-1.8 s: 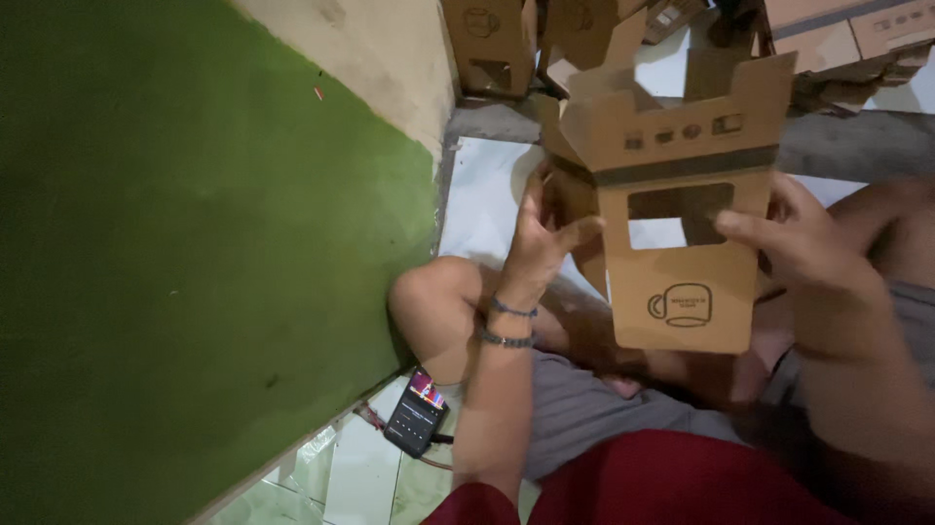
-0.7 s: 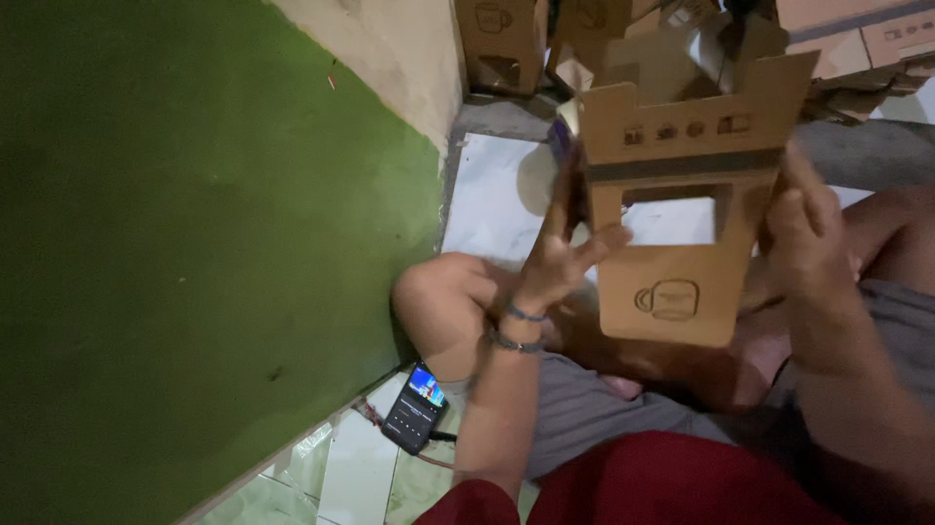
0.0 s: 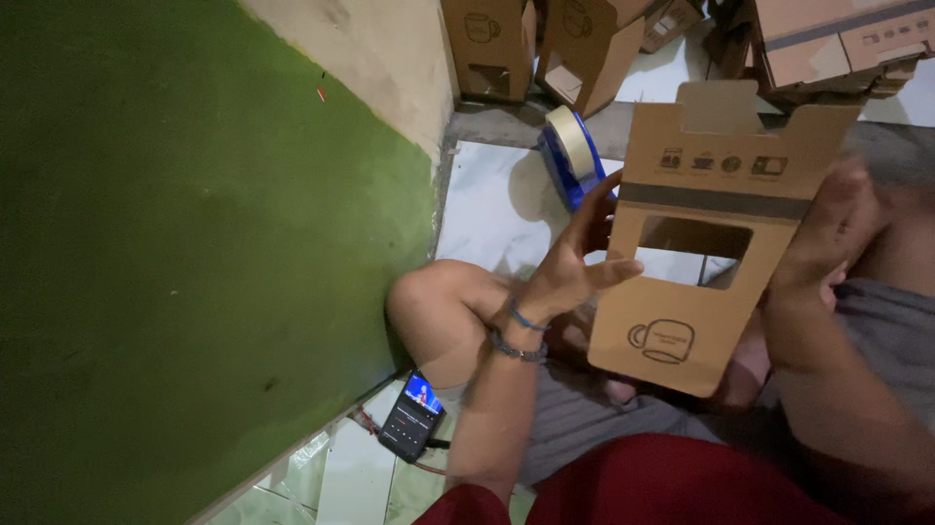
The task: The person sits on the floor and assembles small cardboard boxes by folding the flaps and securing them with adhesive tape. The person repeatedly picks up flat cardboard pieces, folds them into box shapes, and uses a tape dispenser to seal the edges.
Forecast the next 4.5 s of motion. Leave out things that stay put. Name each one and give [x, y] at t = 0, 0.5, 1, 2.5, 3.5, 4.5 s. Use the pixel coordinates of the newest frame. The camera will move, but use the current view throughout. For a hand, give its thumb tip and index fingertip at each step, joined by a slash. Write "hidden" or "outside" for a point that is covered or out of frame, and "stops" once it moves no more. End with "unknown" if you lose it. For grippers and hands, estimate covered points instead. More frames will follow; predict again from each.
brown cardboard mug box: [701, 233] [703, 269] [676, 285] [640, 209] [628, 191] [593, 194]
left hand: [641, 276]/[622, 181] [613, 254]/[594, 159] [602, 242]/[621, 208] [637, 255]/[580, 163] [584, 233]/[587, 243] [601, 262]/[603, 230]
right hand: [851, 181]/[806, 185] [859, 228]/[851, 181] [759, 171]/[753, 212] [689, 205]/[668, 178] [692, 215]/[703, 199] [767, 148]/[696, 134]

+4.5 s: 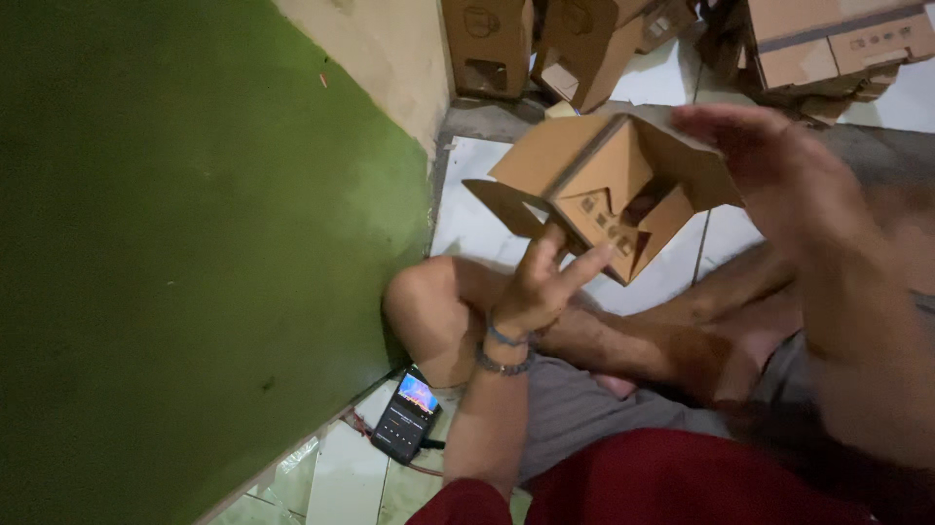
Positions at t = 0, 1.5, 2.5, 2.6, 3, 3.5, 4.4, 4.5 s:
brown cardboard mug box: [599, 190] [600, 175] [563, 190] [560, 192] [551, 199] [496, 164] [507, 166] [509, 168]
left hand: [607, 257]/[609, 226] [625, 251]/[617, 220] [599, 261]/[599, 229] [597, 259]/[597, 225] [586, 274]/[585, 252] [511, 200]/[481, 167] [523, 200]/[490, 165] [520, 199]/[489, 166]
right hand: [777, 143]/[702, 130] [649, 198]/[672, 151] [627, 203]/[623, 164] [621, 204]/[622, 164] [608, 221]/[594, 173] [602, 194]/[605, 188] [625, 217]/[630, 235] [626, 222]/[628, 238]

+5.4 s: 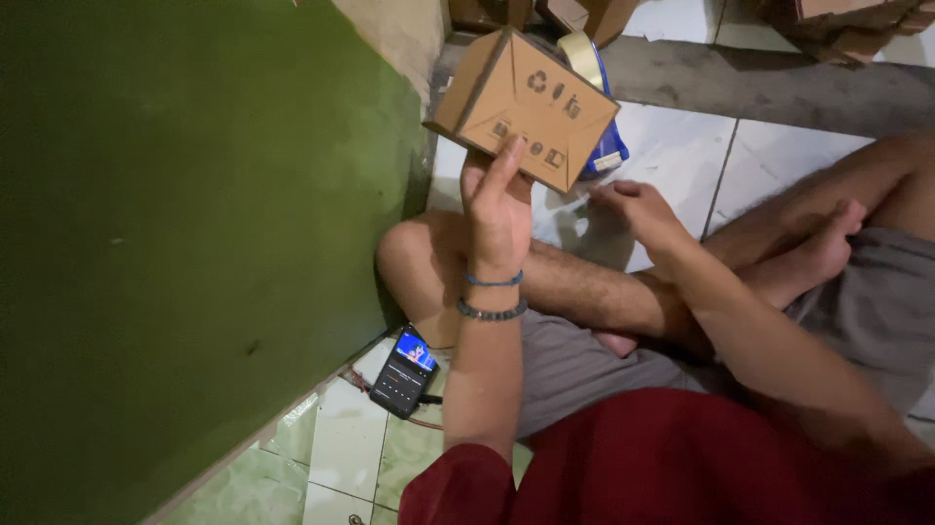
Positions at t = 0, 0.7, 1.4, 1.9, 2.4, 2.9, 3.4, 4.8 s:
brown cardboard mug box: [526, 111] [584, 120] [556, 115] [564, 128] [607, 156] outside hidden hidden
brown cardboard mug box: [862, 7] [862, 7] [862, 7] [862, 7] [862, 7] [862, 7] [862, 7] outside
left hand: [525, 145]/[505, 110] [584, 155]/[592, 132] [612, 169]/[601, 178] [532, 150]/[533, 131] [616, 177]/[617, 161] [660, 185]/[684, 146] [607, 144]/[617, 125] [642, 147]/[655, 137]
right hand: [597, 197]/[599, 206] [654, 184]/[673, 110] [624, 147]/[650, 121] [637, 198]/[659, 128] [661, 118]/[670, 111] [786, 100]/[846, 31] unknown

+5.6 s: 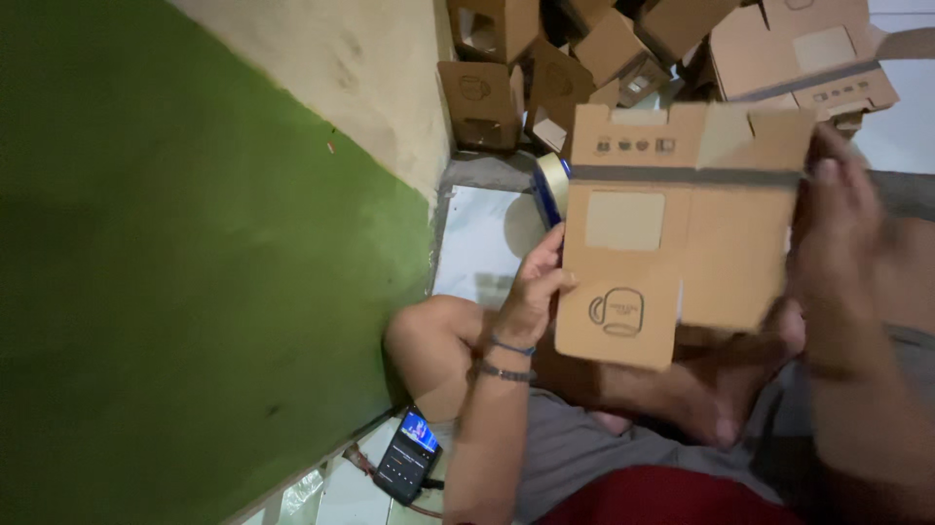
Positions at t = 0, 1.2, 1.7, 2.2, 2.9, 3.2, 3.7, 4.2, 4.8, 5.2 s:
brown cardboard mug box: [679, 219] [617, 228] [642, 277] [655, 308] [653, 322] [657, 278] [630, 273] [635, 264] [604, 249] [619, 248]
left hand: [581, 286]/[596, 232] [561, 249]/[511, 210] [591, 279]/[562, 205] [582, 260]/[589, 223] [572, 255]/[573, 258] [598, 255]/[588, 227] [619, 284]/[579, 210] [632, 299]/[591, 212] [616, 284]/[562, 210] [599, 274]/[600, 278]
right hand: [811, 185]/[813, 138] [702, 232]/[683, 254] [718, 260]/[703, 202] [737, 237]/[733, 250] [719, 227]/[707, 266] [759, 199]/[732, 228] [708, 201]/[721, 181] [697, 222]/[699, 218] [652, 274]/[640, 261] [643, 288]/[634, 260]

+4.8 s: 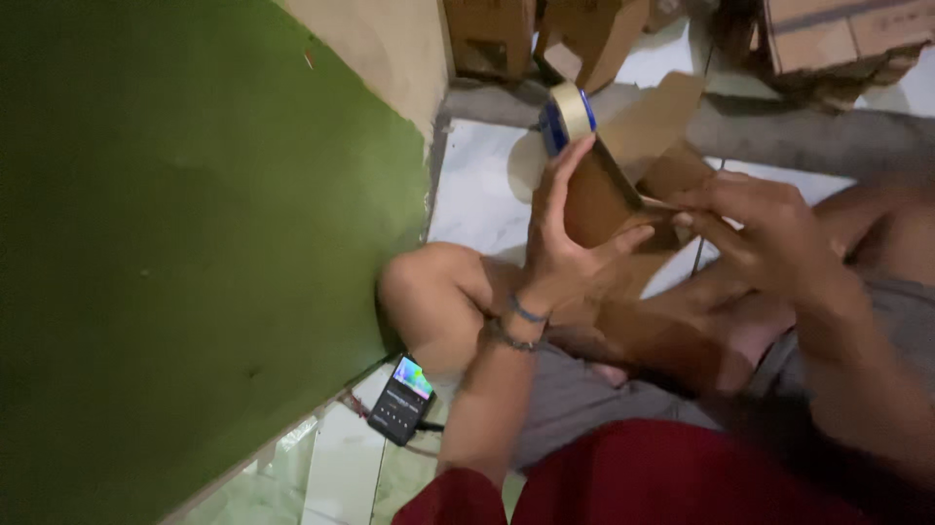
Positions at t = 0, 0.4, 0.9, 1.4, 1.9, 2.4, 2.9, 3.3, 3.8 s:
brown cardboard mug box: [636, 197] [655, 196] [744, 104] [651, 184] [639, 195] [637, 186] [622, 201] [605, 213] [477, 149]
left hand: [646, 238]/[589, 149] [629, 227]/[628, 231] [664, 253]/[656, 207] [642, 271]/[642, 233] [672, 300]/[668, 272] [654, 288]/[655, 252] [645, 293]/[654, 251] [622, 305]/[627, 267] [488, 196]/[460, 161]
right hand: [681, 227]/[669, 212] [673, 243]/[666, 211] [764, 198]/[781, 204] outside/[882, 194] [700, 247]/[701, 158] [688, 225]/[718, 131] [664, 243]/[675, 137] [675, 243]/[654, 156] [593, 181]/[602, 182]

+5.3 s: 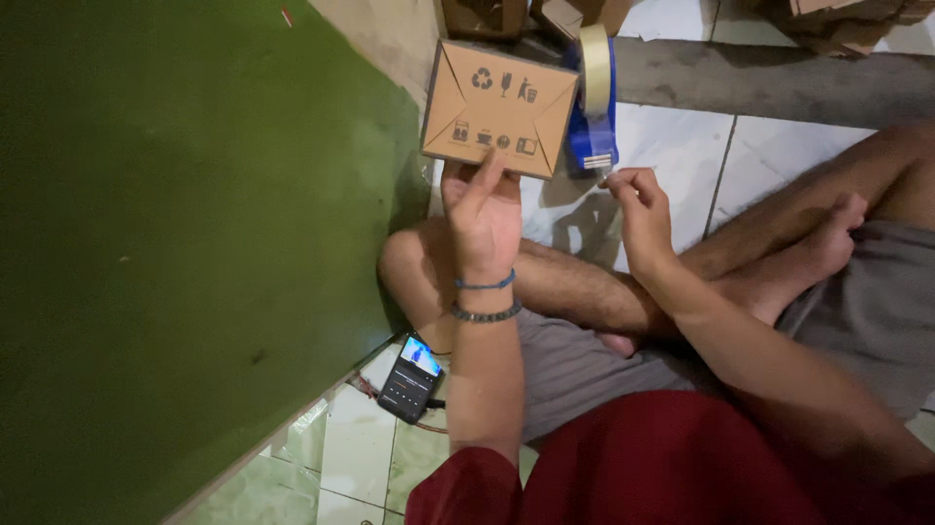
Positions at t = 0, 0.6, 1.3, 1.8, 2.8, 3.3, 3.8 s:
brown cardboard mug box: [500, 111] [522, 115] [527, 118] [548, 128] [511, 114] [783, 42] hidden
blue tape dispenser: [593, 99] [604, 102] [604, 94] [616, 82] stops
left hand: [500, 160]/[472, 120] [511, 167]/[492, 127] [516, 159]/[497, 121] [558, 157]/[549, 130] [562, 159]/[524, 130] [649, 210]/[689, 198] [614, 178]/[641, 159]
right hand: [615, 187]/[607, 196] [604, 189]/[597, 198] [593, 194]/[589, 204] [625, 197]/[634, 154] [605, 211]/[606, 156] [853, 128]/[804, 170] outside

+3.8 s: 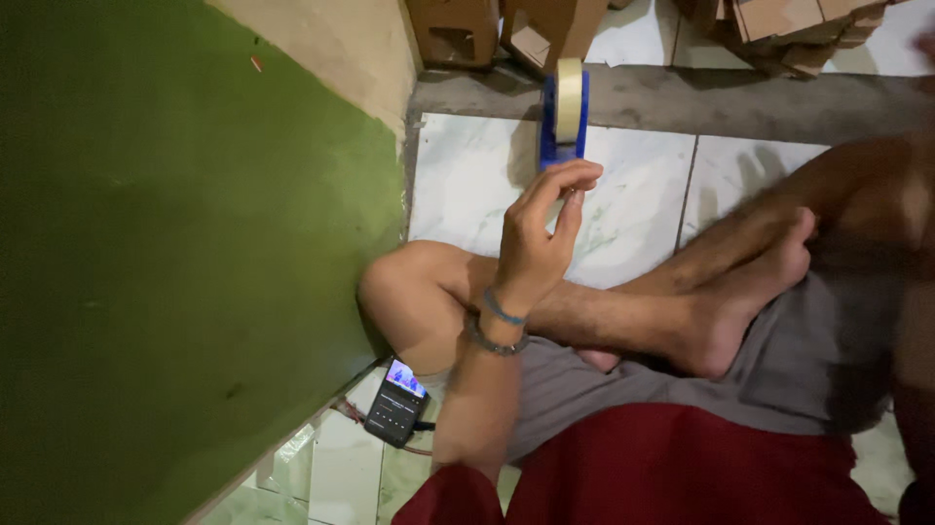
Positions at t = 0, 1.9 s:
brown cardboard mug box: [804, 13] [657, 164]
left hand: [576, 200]/[600, 183] [552, 219]/[567, 189]
right hand: [934, 80]/[908, 65] [831, 57]/[849, 14]

